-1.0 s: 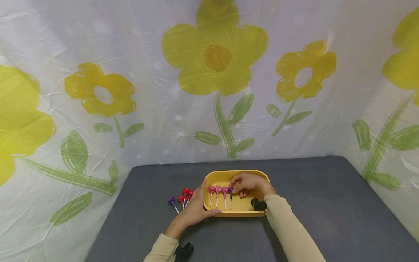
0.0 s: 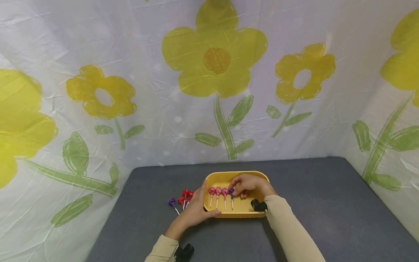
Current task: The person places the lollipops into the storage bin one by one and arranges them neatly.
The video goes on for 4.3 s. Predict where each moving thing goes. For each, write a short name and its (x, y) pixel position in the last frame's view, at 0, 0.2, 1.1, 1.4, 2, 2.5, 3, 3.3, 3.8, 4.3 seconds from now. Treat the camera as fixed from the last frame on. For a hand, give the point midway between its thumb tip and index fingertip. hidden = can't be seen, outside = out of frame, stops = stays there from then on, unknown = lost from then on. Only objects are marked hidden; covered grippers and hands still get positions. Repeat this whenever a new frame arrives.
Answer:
right hand: (227, 191) (228, 191) (231, 184) (234, 180) (246, 176) (257, 174) (262, 179) (263, 185) (263, 190) (263, 191)

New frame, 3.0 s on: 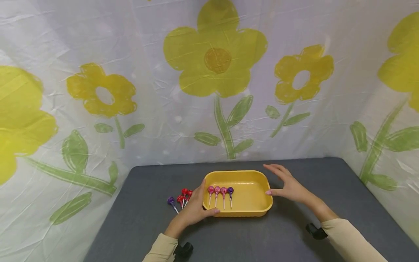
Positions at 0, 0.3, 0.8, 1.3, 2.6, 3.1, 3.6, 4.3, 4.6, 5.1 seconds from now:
purple lollipop: (172, 204) (172, 204) (172, 204) (172, 204) (172, 204) (173, 204) (172, 203) (170, 198) (174, 182) (199, 170)
right hand: (261, 179) (262, 185) (262, 190) stops

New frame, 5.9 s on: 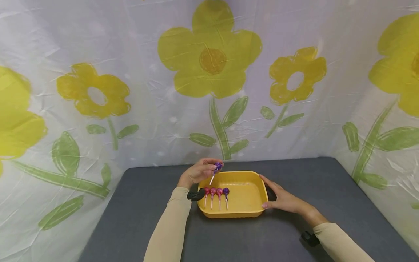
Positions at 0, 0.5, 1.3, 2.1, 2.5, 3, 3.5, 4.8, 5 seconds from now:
purple lollipop: (216, 170) (223, 175) (233, 182) (237, 187) (236, 190) (236, 191) stops
left hand: (216, 165) (223, 171) (230, 177) (233, 182) (233, 185) stops

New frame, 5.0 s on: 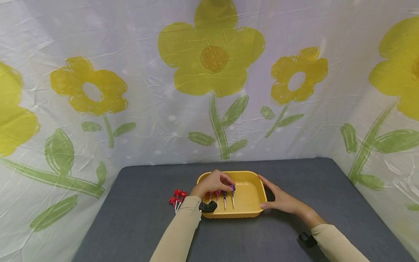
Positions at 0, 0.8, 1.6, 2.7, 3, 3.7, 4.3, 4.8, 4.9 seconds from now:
left hand: (230, 188) (230, 189) (229, 189) (229, 189) (229, 189) (228, 187) (221, 178) (199, 179) (194, 180)

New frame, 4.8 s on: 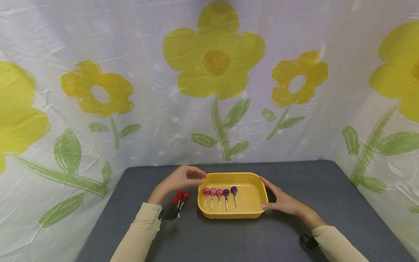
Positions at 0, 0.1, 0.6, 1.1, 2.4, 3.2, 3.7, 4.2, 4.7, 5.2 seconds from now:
red lollipop: (176, 202) (176, 202) (176, 202) (176, 202) (176, 202) (173, 198) (176, 187) (189, 176) (208, 171) (225, 174)
left hand: (201, 179) (197, 180) (181, 185) (173, 193) (173, 199) (170, 195) (173, 184) (187, 172) (206, 167) (222, 169)

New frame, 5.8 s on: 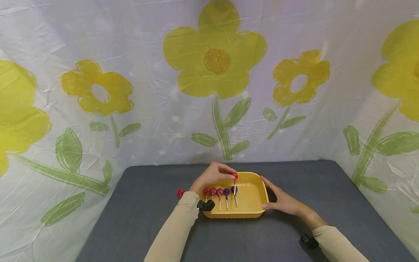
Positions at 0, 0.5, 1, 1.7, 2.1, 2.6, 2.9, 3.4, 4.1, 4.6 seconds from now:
red lollipop: (235, 180) (238, 183) (238, 186) (239, 189) (240, 191) stops
left hand: (232, 175) (234, 178) (236, 181) (237, 185) (238, 187) (238, 188) stops

